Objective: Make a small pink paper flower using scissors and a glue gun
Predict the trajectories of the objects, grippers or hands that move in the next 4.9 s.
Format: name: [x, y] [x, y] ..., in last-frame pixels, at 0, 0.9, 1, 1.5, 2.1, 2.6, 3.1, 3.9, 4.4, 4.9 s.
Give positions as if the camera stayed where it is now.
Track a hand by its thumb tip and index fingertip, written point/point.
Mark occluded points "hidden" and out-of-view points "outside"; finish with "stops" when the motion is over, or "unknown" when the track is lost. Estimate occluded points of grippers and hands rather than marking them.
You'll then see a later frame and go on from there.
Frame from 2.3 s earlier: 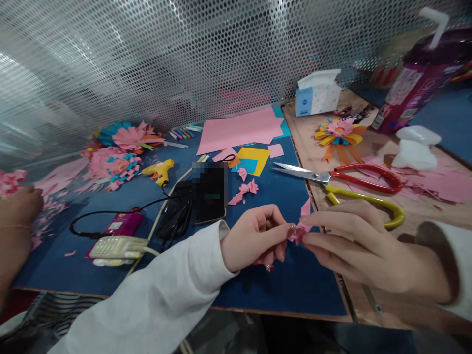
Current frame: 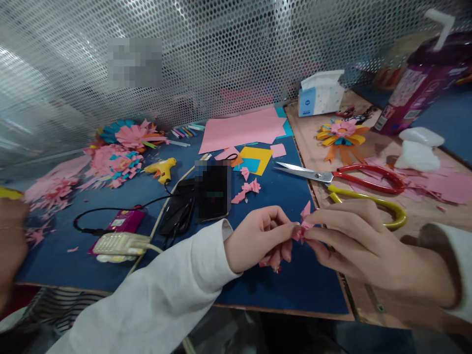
right hand: [313, 236]/[305, 234] [313, 235]/[307, 235] [313, 237]/[307, 235] [316, 232]/[311, 237] [311, 234]/[307, 234] [311, 233]/[307, 234] [314, 233]/[308, 236] [311, 232]/[306, 235] [316, 227]/[311, 234] [311, 231]/[306, 236]

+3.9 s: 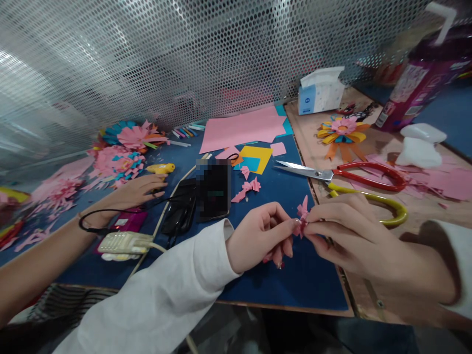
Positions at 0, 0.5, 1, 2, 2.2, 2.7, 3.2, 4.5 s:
pink paper flower: [302, 220] [302, 220] [301, 218] [294, 207] [286, 200] [303, 217] [304, 223] [306, 231]
left hand: [303, 219]/[289, 229] [303, 217]/[289, 228] [303, 217]/[290, 229] [283, 204]/[276, 219] [277, 198]/[264, 223] [287, 210]/[277, 240] [309, 229]/[301, 232] [307, 235]/[292, 246]
right hand: [311, 230]/[305, 232] [316, 225]/[310, 231] [311, 229]/[305, 234] [396, 118]/[390, 134] [378, 117]/[375, 121] [312, 221]/[300, 209] [311, 229]/[309, 234] [309, 241]/[315, 251]

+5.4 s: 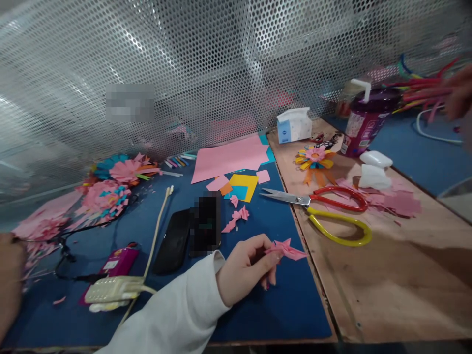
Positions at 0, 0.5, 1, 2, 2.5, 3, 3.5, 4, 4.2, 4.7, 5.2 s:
pink paper flower: [286, 250] [285, 251] [304, 323] [285, 305] [217, 208] [231, 215] [228, 213] [247, 218] [233, 217] hidden hidden
left hand: [284, 250]/[272, 263] [285, 251]/[275, 262] [301, 334]/[277, 328] [282, 312]/[262, 323] [217, 208]/[223, 219] [230, 216]/[236, 231] [229, 213]/[233, 223] [239, 222]/[243, 231] [231, 216]/[240, 223] [26, 200]/[33, 208] [73, 228]/[72, 230]

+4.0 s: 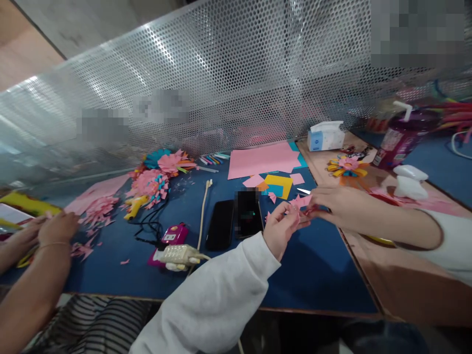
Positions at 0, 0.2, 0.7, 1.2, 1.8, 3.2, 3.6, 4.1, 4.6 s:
pink paper flower: [296, 206] [291, 201] hidden hidden [135, 161] [286, 206] [282, 205] [284, 207] [285, 208]
yellow glue gun: [136, 206] [136, 206] [136, 206] [136, 206] [152, 148] [338, 234] [340, 237] [344, 240] [347, 241]
left hand: [300, 205]/[295, 215] [294, 199]/[293, 208] [133, 172]/[136, 179] [145, 201]/[142, 203] [139, 170]/[138, 172] [289, 205]/[286, 216] [285, 205]/[283, 210] [284, 209]/[284, 211] [284, 209]/[284, 211]
right hand: [310, 208]/[312, 213] [320, 208]/[319, 211] [329, 236]/[324, 239] [327, 231]/[323, 240] [317, 227]/[309, 222] [320, 239]/[315, 243] [322, 236]/[322, 249] [327, 239]/[327, 257] [329, 242]/[330, 260]

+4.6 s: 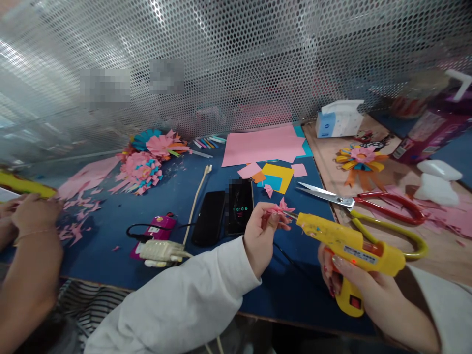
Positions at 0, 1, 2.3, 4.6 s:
pink paper flower: [280, 209] [279, 208] [276, 207] [246, 181]
yellow glue gun: [349, 251] [346, 249] [342, 244] [168, 185]
left hand: [279, 212]/[279, 212] [278, 210]/[279, 210] [276, 208]/[271, 213] [254, 185]/[249, 188]
right hand: [329, 254]/[327, 274] [327, 251]/[327, 273] [325, 250]/[320, 260] unknown

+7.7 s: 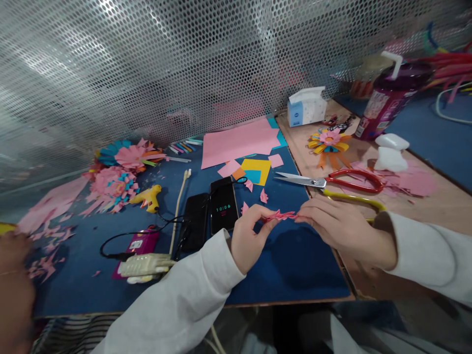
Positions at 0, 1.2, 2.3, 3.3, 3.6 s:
right hand: [301, 220]/[299, 220] [299, 215]/[298, 217] [295, 214]/[295, 218] [289, 221]/[289, 216] [292, 221]/[291, 224]

